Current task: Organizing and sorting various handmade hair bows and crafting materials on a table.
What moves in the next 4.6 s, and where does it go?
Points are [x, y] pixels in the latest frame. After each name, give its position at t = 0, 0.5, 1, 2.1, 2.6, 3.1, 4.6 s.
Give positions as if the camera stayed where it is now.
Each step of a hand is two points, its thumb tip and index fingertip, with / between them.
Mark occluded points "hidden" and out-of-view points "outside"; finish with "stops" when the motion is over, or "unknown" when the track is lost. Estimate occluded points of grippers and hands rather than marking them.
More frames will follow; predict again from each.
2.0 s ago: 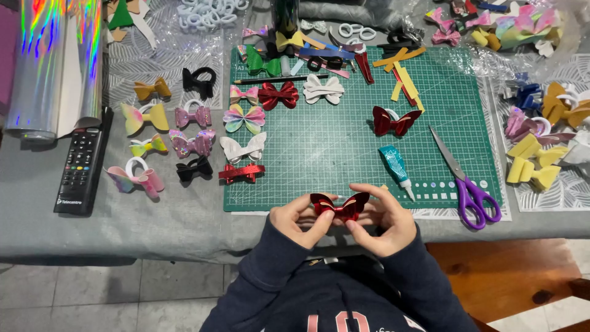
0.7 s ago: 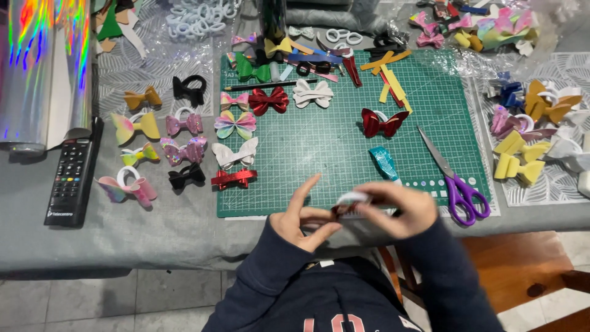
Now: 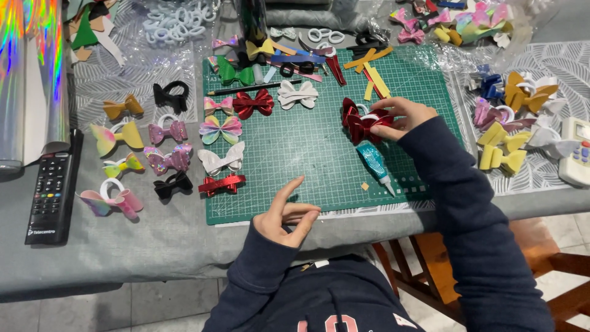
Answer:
dark red butterfly bow hair tie: [372, 122] [548, 102] [540, 105] hidden [526, 107] stops
dark red butterfly bow hair tie: [353, 118] [530, 80] [521, 89] hidden hidden hidden [505, 89]
left hand: [314, 215]/[299, 177] [282, 242]/[278, 222] [277, 250]/[274, 236] [284, 281]/[251, 283] [279, 269]/[250, 278] [282, 262]/[248, 280] [286, 225]/[274, 224]
right hand: [374, 131]/[376, 104] [556, 112]/[570, 96] [551, 112]/[556, 94] [430, 30]/[446, 8] [439, 25]/[442, 8] [443, 16]/[442, 9] [405, 61]/[407, 41]

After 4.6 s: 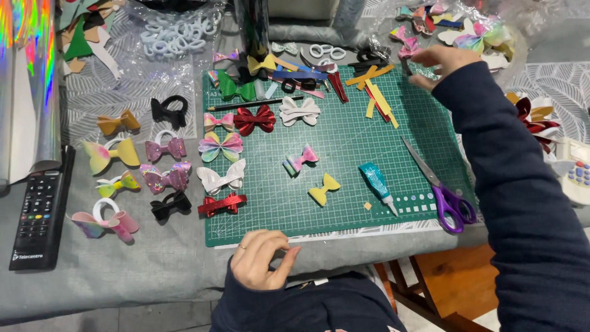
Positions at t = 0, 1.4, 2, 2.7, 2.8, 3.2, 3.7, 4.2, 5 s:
small yellow bow: [324, 189] [324, 189] [324, 189] [322, 199] [320, 200] [288, 139] [253, 145] stops
small pink and teal pastel bow: [301, 160] [301, 160] [301, 160] [301, 160] [301, 160] [301, 160] [301, 160] [296, 166] [265, 171]
left hand: [295, 246]/[284, 246] [291, 246]/[281, 248] [291, 246]/[279, 245] [304, 242]/[295, 235] [303, 242]/[293, 235] [300, 256]/[290, 251] [300, 259]/[289, 255] stops
right hand: [411, 78]/[413, 58] [393, 57]/[397, 46] [363, 55]/[370, 44] [338, 204]/[324, 187] [338, 207]/[323, 188] [309, 152]/[301, 126] [282, 151]/[278, 129] [319, 173]/[304, 154] [284, 177]/[276, 158]

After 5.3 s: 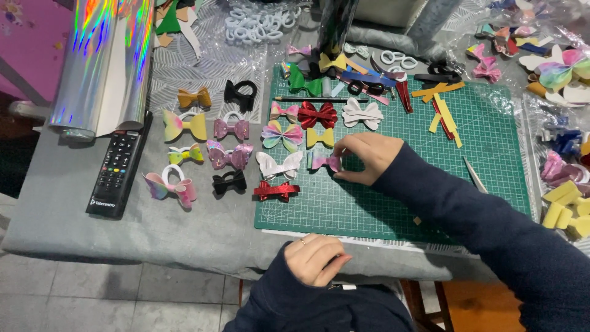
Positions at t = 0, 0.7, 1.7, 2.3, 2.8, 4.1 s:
small dark blue bow: hidden hidden hidden hidden [393, 170] [352, 182]
small silvery white bow: hidden hidden hidden hidden [391, 189] [352, 209]
left hand: [348, 256]/[339, 251] [347, 254]/[341, 247] [320, 282]/[318, 291] [335, 284]/[317, 290] [345, 261]/[339, 255] [337, 252]/[334, 246]
right hand: [338, 176]/[340, 153] [478, 100]/[481, 93] [492, 23]/outside [509, 32]/[536, 11] [391, 190]/[395, 152] [381, 235]/[396, 216]

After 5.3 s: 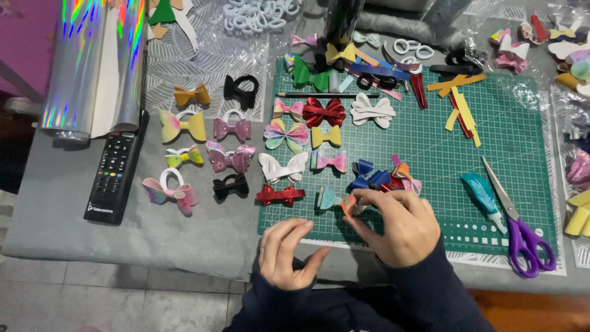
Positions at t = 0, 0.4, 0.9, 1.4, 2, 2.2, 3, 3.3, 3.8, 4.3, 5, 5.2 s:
small teal and orange bow: [336, 200] [330, 192] [329, 192] [322, 188] stops
small orange and yellow bow: [406, 177] [406, 177] [406, 177] [412, 179] [419, 181] [428, 184] [336, 241] [335, 238] [332, 241] [331, 240] [327, 230] [317, 220]
left hand: [326, 242]/[306, 223] [318, 243]/[306, 227] [316, 244]/[307, 227] [316, 245]/[310, 231] [319, 244]/[316, 236] [320, 245]/[316, 234] [330, 252]/[322, 227] [332, 257]/[316, 221] [325, 257]/[311, 228] [322, 257]/[311, 227] [301, 284]/[268, 245] [274, 291]/[258, 252]
right hand: [351, 217]/[358, 193] [337, 201]/[343, 183] [337, 205]/[344, 184] [354, 204]/[367, 175] [422, 195]/[427, 174] [434, 197]/[441, 171] [354, 249]/[348, 226] [349, 253]/[356, 215] [345, 252]/[352, 233] [346, 255]/[359, 221] [338, 246]/[351, 217] [330, 233]/[339, 202]

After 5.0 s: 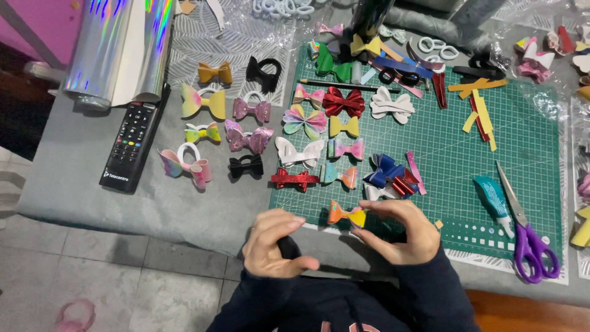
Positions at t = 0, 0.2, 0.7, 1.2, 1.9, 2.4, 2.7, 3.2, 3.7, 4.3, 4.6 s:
small orange and yellow bow: [347, 215] [338, 205] [339, 200] stops
narrow pink strip: [416, 173] [416, 173] [416, 173] [416, 172] [414, 173] [436, 161] [407, 161] [346, 176] stops
small metallic red bow: [404, 184] [404, 184] [404, 184] [404, 184] [404, 184] [404, 184] [404, 184] [404, 184] [404, 184] [404, 184] [415, 178]
left hand: [322, 262]/[292, 221] [296, 266]/[281, 228] [293, 259]/[282, 233] [301, 239]/[291, 228] [303, 235]/[293, 225] [302, 236]/[292, 227] [301, 234]/[294, 227] [297, 233]/[294, 228] stops
right hand: [357, 231]/[374, 203] [349, 219]/[363, 188] [373, 216]/[390, 195] [433, 192]/[445, 171] [430, 186]/[443, 169] [451, 182]/[473, 163] [433, 170]/[458, 148] [367, 175]/[378, 156] [378, 170]/[387, 151] [410, 204]/[423, 168] [421, 187]/[434, 169]

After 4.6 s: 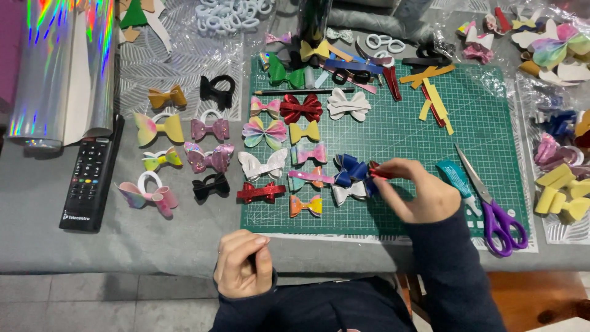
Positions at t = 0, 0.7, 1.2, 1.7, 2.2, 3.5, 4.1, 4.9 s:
small metallic red bow: [378, 172] [342, 244] [322, 242] [327, 243] [281, 237] [257, 217] [258, 194] [257, 188]
left hand: [265, 243]/[259, 239] [332, 263]/[317, 222] [313, 249]/[311, 224] [322, 265]/[312, 225] [278, 253]/[265, 225] [238, 229]/[225, 211] [226, 228]/[216, 215] [227, 230]/[219, 223]
right hand: [380, 182]/[390, 162] [369, 242]/[366, 224] [336, 255]/[332, 219] [337, 259]/[336, 227] [328, 264]/[332, 225] [282, 234]/[279, 208] [280, 204]/[287, 189] [320, 217]/[319, 192]

